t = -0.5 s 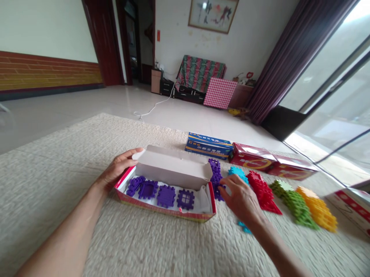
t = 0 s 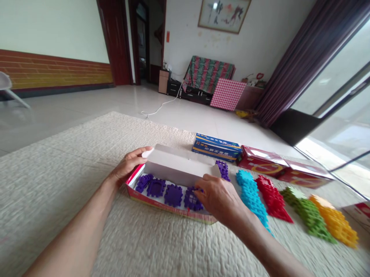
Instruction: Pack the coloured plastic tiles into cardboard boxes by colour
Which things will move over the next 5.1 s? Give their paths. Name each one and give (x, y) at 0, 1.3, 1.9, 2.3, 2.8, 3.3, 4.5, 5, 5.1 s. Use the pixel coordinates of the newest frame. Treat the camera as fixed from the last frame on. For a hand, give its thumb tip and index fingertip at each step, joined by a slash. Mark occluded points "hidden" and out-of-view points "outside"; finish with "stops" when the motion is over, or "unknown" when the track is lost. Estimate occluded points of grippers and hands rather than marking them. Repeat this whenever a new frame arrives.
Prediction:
purple frame tile: hidden (229, 181) (194, 201) stops
purple frame tile: hidden hidden hidden (225, 189) (224, 187) (229, 178) (156, 188) stops
right hand: (199, 190)/(201, 195) (235, 181)/(235, 180) (205, 191)/(205, 194) (234, 182)/(232, 181) (228, 185)/(226, 184) (233, 177)/(235, 177) (222, 166)/(221, 168) (228, 183)/(225, 180) (228, 183)/(225, 180)

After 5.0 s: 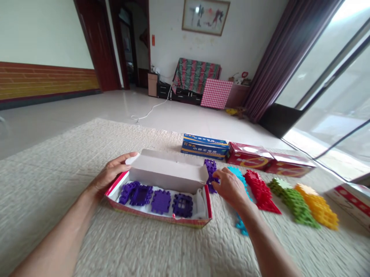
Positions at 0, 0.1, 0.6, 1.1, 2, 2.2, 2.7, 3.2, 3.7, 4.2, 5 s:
purple lattice tile: (213, 185) (213, 185) (213, 185) (214, 185) (219, 205) (221, 183) (161, 200) stops
purple window tile: hidden hidden hidden hidden hidden hidden hidden (213, 182) (213, 183) (215, 195) (210, 179)
right hand: (217, 181)/(214, 178) (216, 181)/(214, 179) (213, 182)/(213, 180) (220, 186)/(216, 186) (223, 209)/(215, 202) (222, 192)/(219, 182) (164, 205)/(163, 193) (224, 172)/(222, 173) (219, 181)/(216, 178) (221, 190)/(218, 190) (212, 189)/(212, 180)

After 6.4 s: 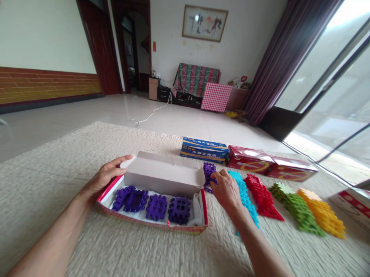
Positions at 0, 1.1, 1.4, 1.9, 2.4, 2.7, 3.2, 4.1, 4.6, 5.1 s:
purple lattice tile: (210, 182) (208, 174) (151, 187) (123, 197) stops
purple lattice tile: hidden hidden hidden hidden (209, 173) (210, 174) (211, 175) (212, 196) (167, 190) (155, 206)
right hand: (214, 181)/(212, 179) (212, 171)/(213, 168) (154, 185)/(153, 185) (181, 164)/(180, 166) (213, 179)/(206, 162) (215, 177)/(210, 169) (215, 177)/(212, 175) (210, 198)/(210, 194) (166, 199)/(162, 191) (191, 169)/(191, 167)

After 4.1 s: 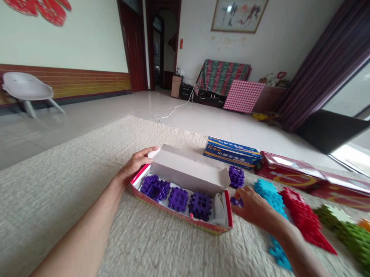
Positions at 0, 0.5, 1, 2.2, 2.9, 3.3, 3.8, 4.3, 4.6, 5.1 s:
purple lattice tile: (236, 202) (194, 188) (181, 201) stops
purple lattice tile: hidden hidden (236, 173) (234, 176) (238, 180) (240, 180) (207, 198) (203, 208) stops
right hand: (236, 205)/(236, 200) (195, 196)/(192, 187) (224, 170)/(223, 169) (234, 187)/(227, 165) (240, 185)/(235, 169) (244, 181)/(241, 170) (212, 210)/(210, 196) (246, 177)/(243, 173) (245, 187)/(237, 179) (242, 188)/(236, 183)

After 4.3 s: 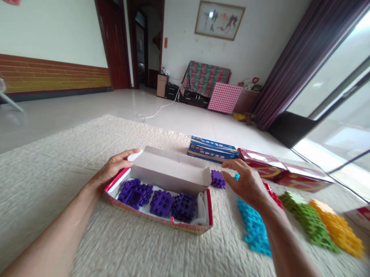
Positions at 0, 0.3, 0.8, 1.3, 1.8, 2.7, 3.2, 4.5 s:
solid purple tile: (217, 178) (219, 179) (219, 179) (222, 169) (164, 195) (162, 204) stops
solid purple tile: hidden hidden hidden (218, 182) (218, 182) (220, 181) (177, 177) (137, 194)
right hand: (224, 173)/(222, 169) (224, 183)/(218, 175) (222, 183)/(217, 180) (222, 178)/(224, 172) (165, 209)/(166, 199) (222, 184)/(218, 179) (180, 189)/(181, 179) (223, 186)/(217, 178)

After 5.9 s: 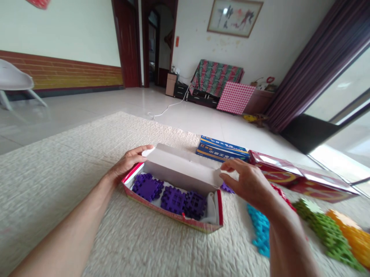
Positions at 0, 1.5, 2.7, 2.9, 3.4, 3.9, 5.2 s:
purple window tile: hidden hidden (229, 182) (233, 175) (185, 193) (175, 197) (178, 202)
solid purple tile: hidden hidden hidden (226, 183) (226, 183) (226, 183) (216, 188)
right hand: (223, 175)/(221, 172) (219, 202)/(214, 189) (230, 187)/(228, 180) (234, 184)/(233, 174) (189, 206)/(189, 193) (186, 203)/(184, 191) (221, 195)/(213, 177)

